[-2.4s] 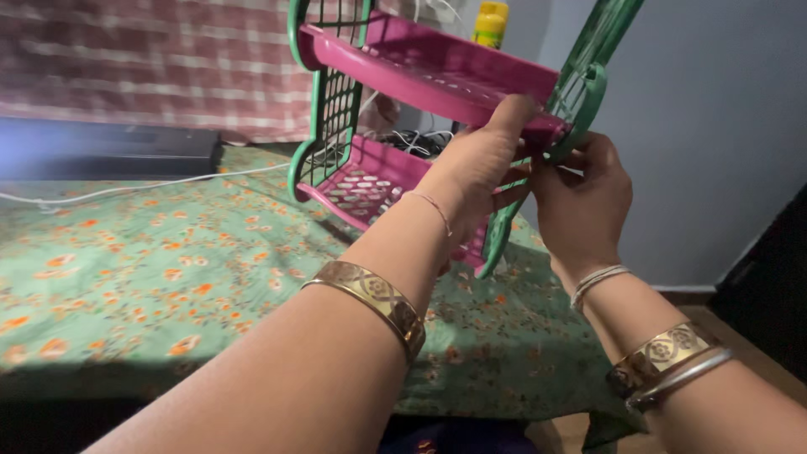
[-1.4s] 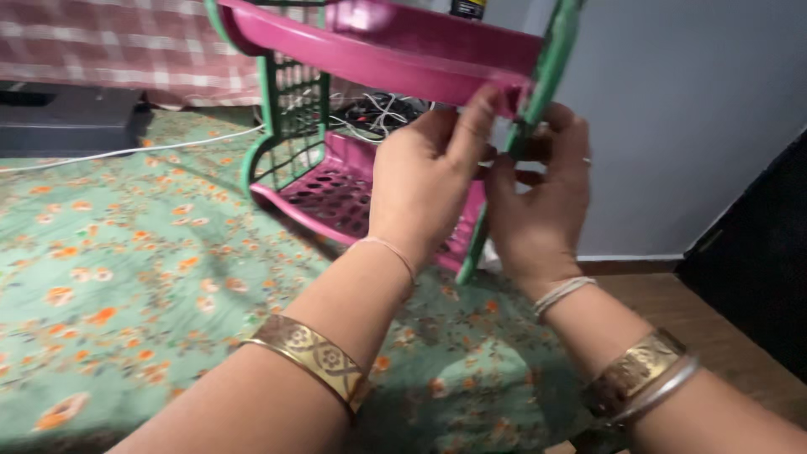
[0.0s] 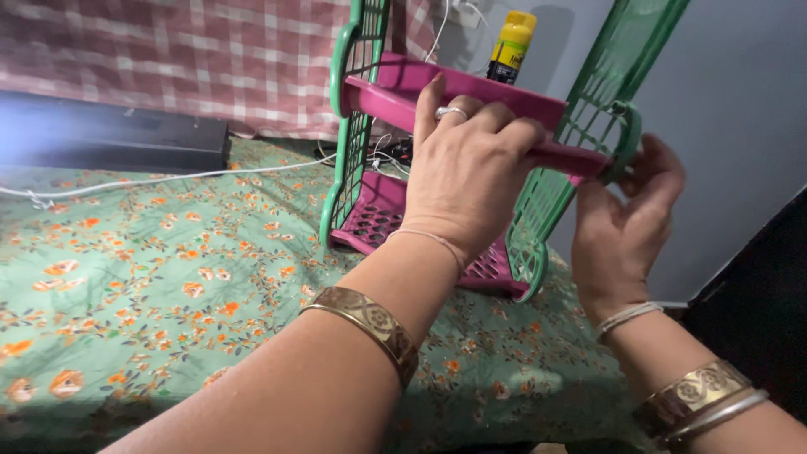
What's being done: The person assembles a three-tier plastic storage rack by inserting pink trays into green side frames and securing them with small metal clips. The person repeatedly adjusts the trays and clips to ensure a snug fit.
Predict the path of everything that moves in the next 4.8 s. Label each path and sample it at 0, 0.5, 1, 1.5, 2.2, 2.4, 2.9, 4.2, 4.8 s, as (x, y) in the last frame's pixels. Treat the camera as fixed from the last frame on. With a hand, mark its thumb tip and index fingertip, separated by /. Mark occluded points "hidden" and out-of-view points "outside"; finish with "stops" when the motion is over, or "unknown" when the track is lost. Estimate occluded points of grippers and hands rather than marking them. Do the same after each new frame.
pink and green three-tier plastic rack: (460, 126) (473, 113) (472, 119) (462, 114) (457, 112) (453, 115) (454, 118) (426, 108) (417, 108)
left hand: (531, 149)/(535, 139) (532, 149)/(540, 127) (490, 111)/(436, 146) (531, 135)/(458, 158) (532, 121)/(539, 132) (531, 126)/(538, 131) (543, 128)/(545, 133) (484, 98)/(483, 105) (536, 120)/(521, 133)
right hand: (592, 175)/(643, 144) (602, 155)/(606, 161) (596, 161)/(585, 154) (606, 155)/(589, 148) (597, 149)/(585, 141) (596, 154)/(585, 142) (596, 157)/(589, 144) (554, 161)/(555, 133) (531, 175)/(559, 122)

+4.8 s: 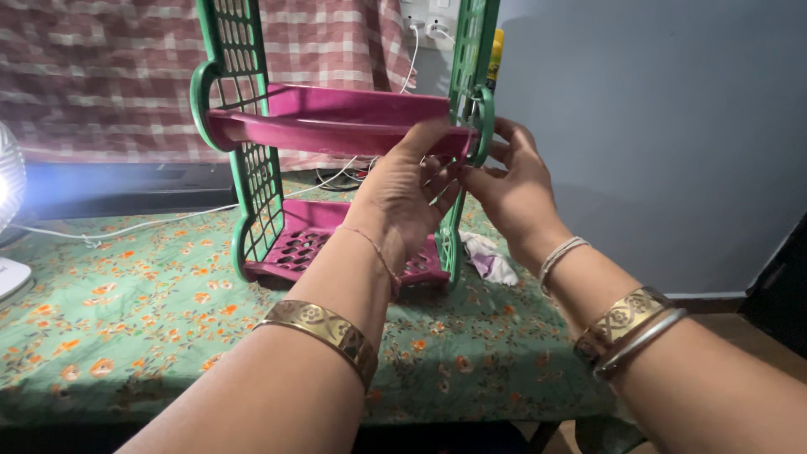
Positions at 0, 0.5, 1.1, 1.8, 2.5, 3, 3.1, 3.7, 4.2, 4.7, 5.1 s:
pink and green three-tier plastic rack: (351, 126) (352, 134) (352, 135) (358, 135) (354, 132) (356, 131) (357, 131) (366, 136) (352, 126) stops
left hand: (444, 122)/(442, 135) (425, 137)/(445, 144) (427, 138)/(445, 144) (465, 142)/(470, 117) (464, 136)/(472, 137) (466, 135)/(474, 136) (466, 135)/(471, 138) (419, 235)/(405, 179) (402, 155)/(408, 153) (411, 135)/(425, 133) (424, 140)/(438, 134)
right hand: (459, 171)/(483, 122) (473, 165)/(468, 156) (471, 180)/(466, 175) (468, 155)/(485, 144) (473, 137)/(493, 135) (467, 132)/(494, 135) (467, 133)/(497, 136) (447, 166)/(485, 154) (442, 162)/(447, 137) (439, 172)/(431, 155) (447, 173)/(437, 157)

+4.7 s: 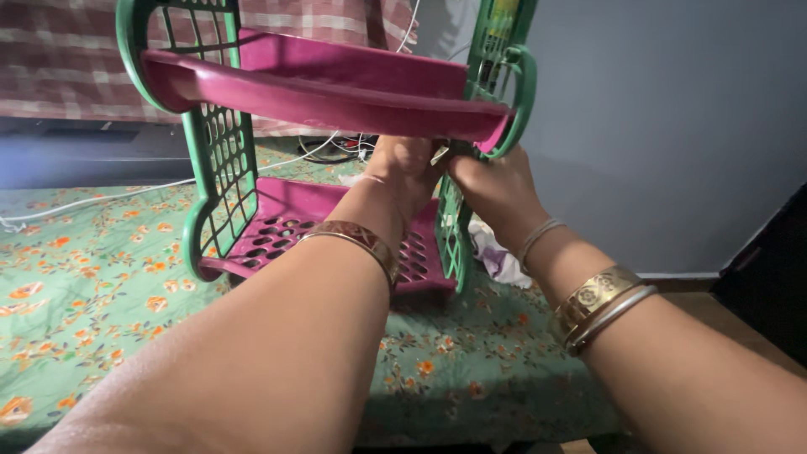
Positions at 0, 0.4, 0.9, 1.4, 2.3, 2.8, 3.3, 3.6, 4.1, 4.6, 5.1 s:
pink and green three-tier plastic rack: (340, 95) (344, 96) (350, 102) (351, 87) (352, 107) (354, 105) (352, 107) (349, 113) (342, 109) (354, 105) (354, 107)
left hand: (415, 105)/(432, 103) (431, 112)/(449, 105) (496, 186)/(459, 214) (449, 88)/(440, 78) (469, 97)/(462, 70) (489, 73)/(461, 55) (399, 12)/(451, 16) (382, 23)/(434, 23) (492, 88)/(449, 53) (475, 81)/(438, 60) (473, 102)/(425, 102)
right hand: (453, 158)/(443, 134) (462, 158)/(449, 136) (452, 174)/(445, 129) (492, 188)/(459, 148) (519, 30)/(486, 52) (511, 41)/(478, 75) (488, 105)/(478, 74) (482, 104)/(478, 81) (493, 70)/(477, 96) (512, 100)/(524, 29) (594, 22)/(506, 58)

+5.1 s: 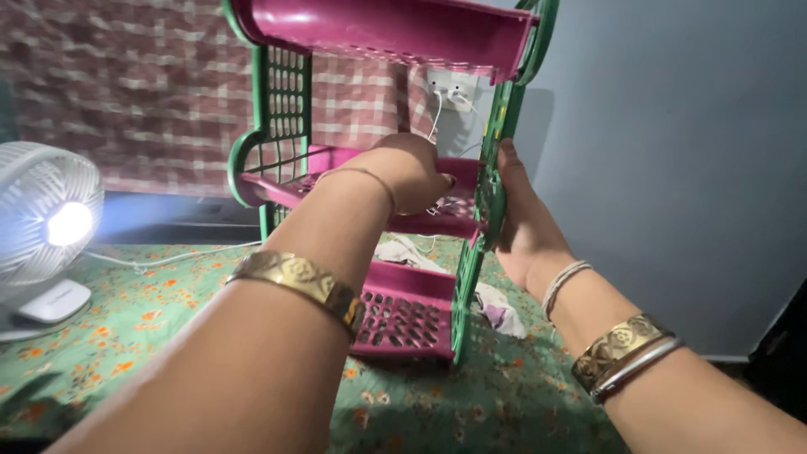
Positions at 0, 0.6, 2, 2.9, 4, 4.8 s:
left hand: (453, 183)/(425, 183) (490, 221)/(471, 226) (460, 171)/(446, 172) (461, 164)/(441, 162) (471, 236)/(446, 217) (473, 241)/(446, 216)
right hand: (515, 142)/(474, 158) (509, 167)/(486, 178) (497, 159)/(484, 163) (468, 185)/(458, 170) (509, 201)/(502, 199) (508, 206)/(513, 206)

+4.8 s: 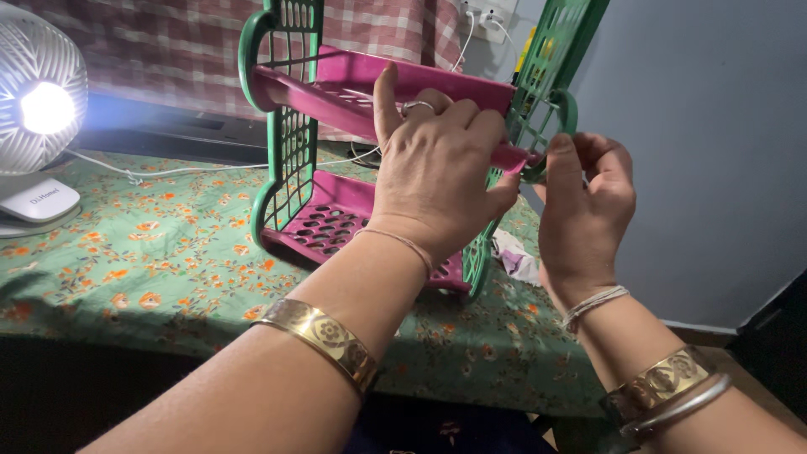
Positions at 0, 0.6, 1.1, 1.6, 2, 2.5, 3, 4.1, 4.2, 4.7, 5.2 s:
left hand: (516, 175)/(489, 143) (520, 176)/(498, 143) (516, 165)/(493, 139) (509, 171)/(488, 143) (512, 163)/(492, 137) (512, 157)/(491, 140) (512, 156)/(489, 141) (462, 87)/(450, 89) (480, 90)/(470, 95) (480, 88)/(471, 92) (463, 92)/(442, 96)
right hand: (563, 138)/(564, 141) (553, 138)/(576, 132) (544, 141)/(542, 143) (539, 143)/(542, 146) (530, 139)/(534, 147) (523, 148)/(527, 159) (524, 152)/(516, 155) (519, 117)/(505, 119) (517, 112)/(503, 113) (520, 112)/(505, 107) (514, 94)/(495, 97)

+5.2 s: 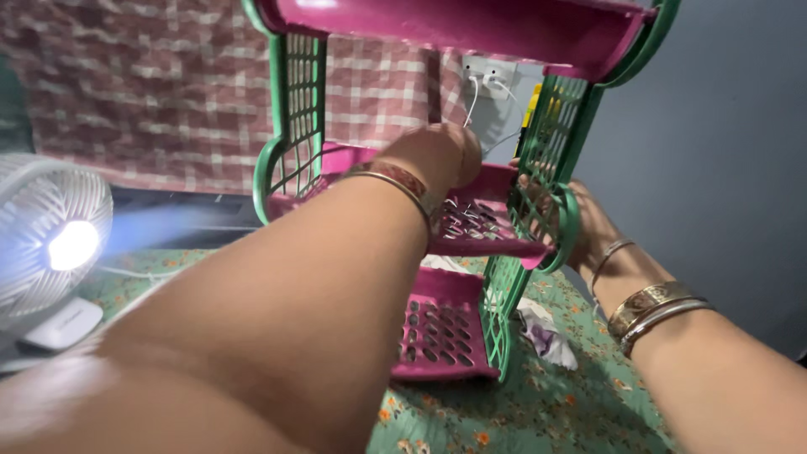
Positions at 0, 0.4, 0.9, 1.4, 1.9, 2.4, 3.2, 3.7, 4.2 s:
pink and green three-tier plastic rack: (419, 195) (429, 190) (436, 195) (432, 197) (430, 202) (418, 202) (411, 222) stops
left hand: (473, 178)/(451, 179) (460, 191)/(437, 190) (437, 177)/(422, 175) (435, 179)/(423, 175) (437, 178)/(429, 173) (442, 185)/(438, 180) (517, 264)/(517, 241) (512, 254)/(504, 249) (510, 254)/(507, 238)
right hand: (523, 174)/(505, 174) (550, 164)/(540, 162) (540, 175)/(537, 175) (534, 170)/(523, 165) (530, 180)/(519, 168) (521, 178)/(507, 174) (543, 269)/(557, 248) (553, 263)/(564, 253) (543, 272)/(555, 258)

